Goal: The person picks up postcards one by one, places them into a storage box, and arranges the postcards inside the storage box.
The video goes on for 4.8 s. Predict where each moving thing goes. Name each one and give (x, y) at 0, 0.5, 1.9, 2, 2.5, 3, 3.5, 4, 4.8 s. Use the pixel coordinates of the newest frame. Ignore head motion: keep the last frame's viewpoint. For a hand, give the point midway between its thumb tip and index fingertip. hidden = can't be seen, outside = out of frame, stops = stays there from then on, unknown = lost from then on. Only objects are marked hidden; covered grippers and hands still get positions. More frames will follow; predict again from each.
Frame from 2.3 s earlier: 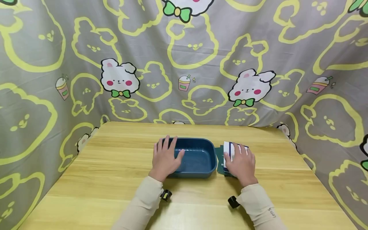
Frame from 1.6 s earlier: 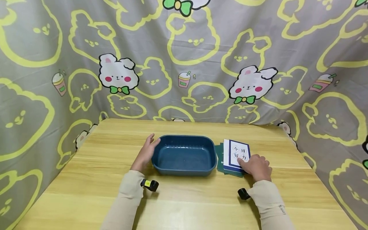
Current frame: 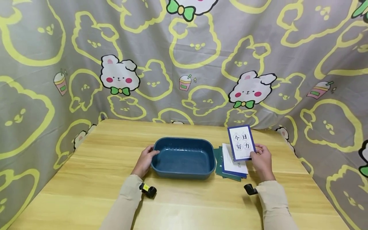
white postcard with blue border: (241, 142) (241, 137) (221, 129) (220, 130) (211, 132) (203, 135) (198, 139) (192, 146) (184, 156)
right hand: (256, 150) (255, 143) (235, 131) (234, 131) (224, 131) (216, 132) (210, 136) (201, 141) (192, 149)

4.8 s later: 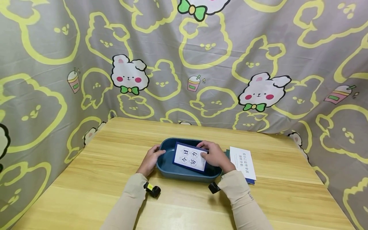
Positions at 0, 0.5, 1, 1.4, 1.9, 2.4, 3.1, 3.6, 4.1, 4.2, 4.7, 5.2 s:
right hand: (199, 151) (198, 151) (197, 151) (196, 152) (196, 152) (201, 146) (224, 141) (245, 149) (250, 165) (250, 167) (252, 167) (256, 166)

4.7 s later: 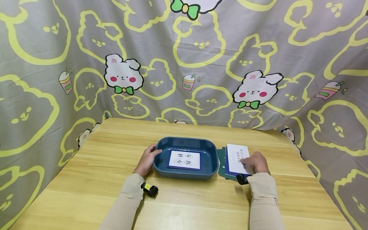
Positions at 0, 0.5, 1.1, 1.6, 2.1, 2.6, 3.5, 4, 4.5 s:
white postcard with gray-green text: (239, 158) (242, 158) (243, 156) (242, 153) (241, 151) (240, 147) (235, 144) (232, 142) (227, 141)
right hand: (248, 163) (252, 163) (252, 159) (253, 154) (253, 151) (252, 147) (247, 141) (243, 138) (239, 136)

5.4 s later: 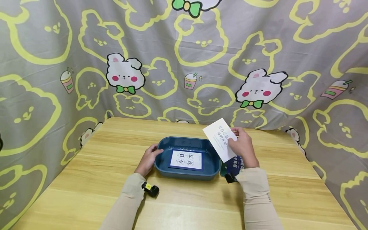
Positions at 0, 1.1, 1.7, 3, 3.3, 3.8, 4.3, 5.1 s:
white postcard with gray-green text: (222, 140) (208, 142) (201, 146) (195, 153) (193, 154) (190, 156) (188, 157) (186, 160)
right hand: (233, 134) (218, 136) (211, 140) (203, 147) (201, 148) (196, 154) (195, 156) (193, 160)

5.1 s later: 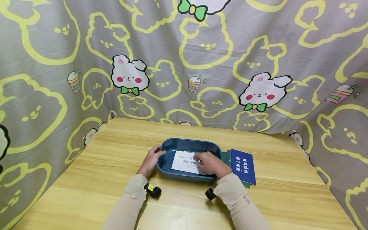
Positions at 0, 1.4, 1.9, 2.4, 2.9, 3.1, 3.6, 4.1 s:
right hand: (195, 162) (212, 148) (224, 146) (233, 150) (238, 154) (241, 157) (247, 166) (248, 168)

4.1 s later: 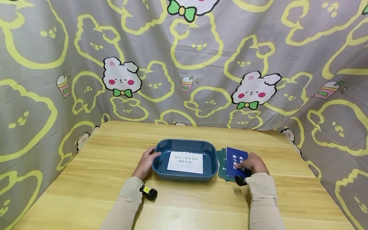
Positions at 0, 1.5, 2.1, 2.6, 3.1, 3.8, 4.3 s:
dark blue postcard with white text: (239, 163) (238, 160) (238, 156) (238, 154) (238, 152) (236, 149) (234, 149)
right hand: (242, 165) (248, 159) (247, 151) (248, 149) (249, 147) (247, 143) (246, 141)

